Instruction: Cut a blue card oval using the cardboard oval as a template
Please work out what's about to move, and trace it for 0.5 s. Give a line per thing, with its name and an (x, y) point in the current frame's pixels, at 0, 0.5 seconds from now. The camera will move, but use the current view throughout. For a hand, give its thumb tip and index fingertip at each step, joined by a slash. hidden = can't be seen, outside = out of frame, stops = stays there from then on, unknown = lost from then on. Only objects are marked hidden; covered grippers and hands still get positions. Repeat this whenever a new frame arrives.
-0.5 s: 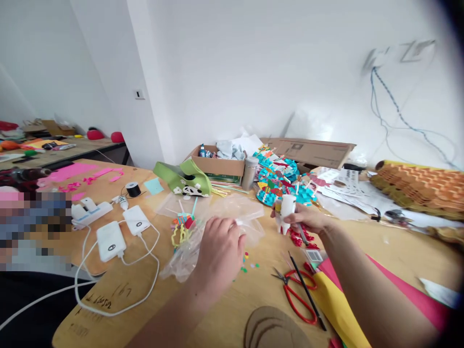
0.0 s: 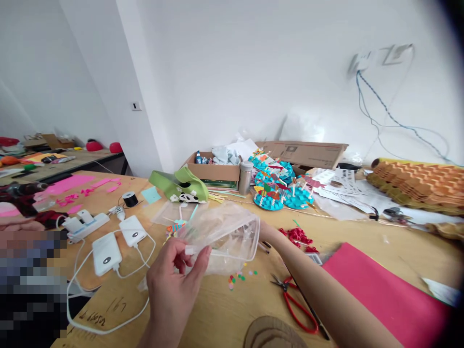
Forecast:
clear plastic bag: (218, 240) (225, 249)
left hand: (203, 249)/(193, 258) (193, 265)/(200, 260)

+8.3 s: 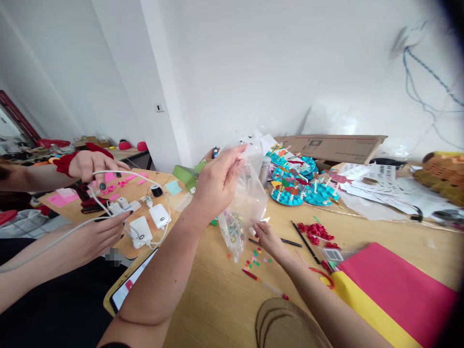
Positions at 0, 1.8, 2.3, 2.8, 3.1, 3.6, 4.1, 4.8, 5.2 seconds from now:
clear plastic bag: (243, 203) (276, 172) (253, 100) (239, 140) stops
bunch of small multicoloured paper cutouts: (233, 225) (233, 225) (233, 225) (233, 225) (233, 225) (232, 227) (232, 226) (227, 209) (230, 200)
left hand: (247, 163)/(257, 158) (194, 145)/(203, 151) (220, 227)/(218, 223) (216, 235)/(216, 233) (216, 238)/(215, 235) (219, 236)/(216, 234) (214, 232)/(212, 230) (219, 234)/(218, 233) (220, 233)/(218, 233)
right hand: (251, 223)/(251, 232) (306, 174)/(305, 182) (274, 122)/(267, 121) unknown

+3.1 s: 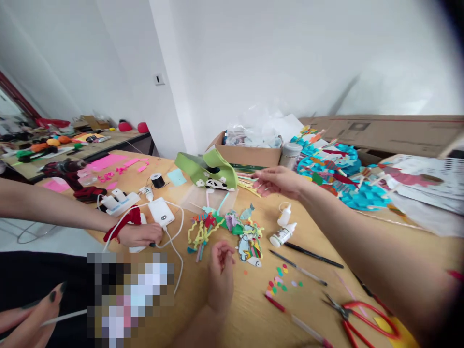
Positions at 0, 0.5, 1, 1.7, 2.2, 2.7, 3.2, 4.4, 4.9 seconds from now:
bunch of small multicoloured paper cutouts: (248, 231) (248, 233) (247, 231) (242, 210) (245, 198) (258, 228) (256, 221) (269, 181) (269, 182)
left hand: (229, 250)/(228, 245) (233, 250)/(229, 244) (227, 243)/(224, 238) (233, 246)/(231, 243) (234, 244)/(231, 242) (236, 246)/(232, 244) (237, 248)/(232, 243) (241, 246)/(237, 248) (241, 247)/(237, 248)
right hand: (254, 175)/(253, 179) (258, 239)/(257, 228) (255, 230)/(255, 227) (244, 222)/(246, 216) (241, 205)/(247, 209) (261, 245)/(265, 238) (260, 234)/(263, 233) (272, 186)/(276, 185) (272, 184)/(275, 179)

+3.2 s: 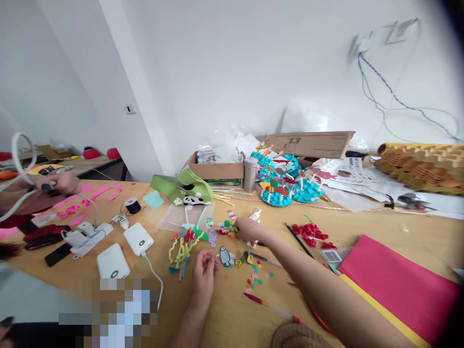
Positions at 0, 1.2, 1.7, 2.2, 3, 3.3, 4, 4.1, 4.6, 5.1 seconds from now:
bunch of small multicoloured paper cutouts: (230, 227) (239, 191) stops
plain light blue paper fish: hidden (236, 222) (236, 222) (236, 222) (228, 239) (227, 240) (207, 267) stops
white paper fish: hidden (229, 227) (229, 227) (229, 227) hidden hidden (229, 244) (230, 244) (232, 244) (235, 245)
right hand: (235, 239)/(238, 237) (242, 194)/(245, 193) (241, 193)/(244, 188) (227, 230)/(223, 220) (233, 247)/(233, 237) (229, 244)/(230, 239) (234, 246)/(231, 241) (234, 248)/(231, 242) (235, 247)/(233, 239) (239, 251)/(234, 240)

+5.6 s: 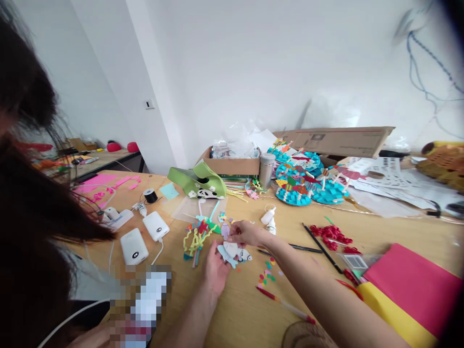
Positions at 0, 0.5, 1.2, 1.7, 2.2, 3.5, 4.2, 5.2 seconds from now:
black-outlined blue paper fish: (237, 248) (237, 245) (223, 257) (226, 263) (229, 262) (232, 272) stops
white paper fish: (232, 248) (221, 255) hidden hidden hidden hidden hidden hidden
purple paper fish: (225, 231) (225, 231) (225, 231) (225, 231) (225, 231) (226, 228) (236, 233) hidden
left hand: (220, 239)/(224, 243) (220, 245)/(217, 244) (217, 241)/(220, 244) (226, 250)/(220, 244) (223, 241)/(224, 243) (233, 255)/(231, 248) stops
right hand: (232, 238)/(234, 237) (233, 241)/(234, 237) (232, 245)/(234, 241) (244, 226)/(247, 223) (240, 225)/(241, 222) (227, 233)/(229, 223) (234, 228)/(238, 228) (261, 191)/(263, 191)

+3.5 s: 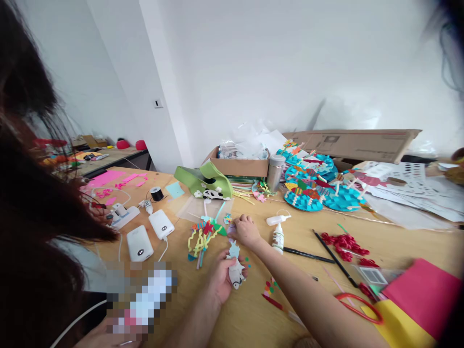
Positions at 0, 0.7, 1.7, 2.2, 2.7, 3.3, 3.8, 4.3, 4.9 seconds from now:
bunch of yellow, red and green paper cutouts: (204, 238) (204, 238) (204, 238) (204, 238) (204, 238) (204, 238) (204, 238) (205, 233) (209, 221)
black-outlined blue paper fish: (236, 277) (236, 278) (237, 275) (237, 274) (237, 275) (232, 261) (240, 231) stops
purple paper fish: (231, 230) (241, 236) hidden hidden hidden hidden hidden hidden hidden
small multicoloured paper fish: (228, 218) (228, 218) (228, 218) (229, 218) (247, 212) (271, 204) stops
left hand: (238, 259)/(235, 251) (239, 260)/(237, 250) (241, 257)/(238, 253) (240, 258)/(238, 253) (240, 258)/(237, 252) (232, 251)/(228, 240) (224, 245)/(220, 238) (196, 239)/(192, 229) (204, 231)/(204, 226)
right hand: (231, 236)/(234, 225) (239, 230)/(243, 231) (269, 194)/(271, 193) (226, 217)/(229, 214) (259, 204)/(258, 201) (233, 258)/(232, 255) (242, 232)/(243, 234) (202, 236)/(208, 253) (203, 229)/(205, 241)

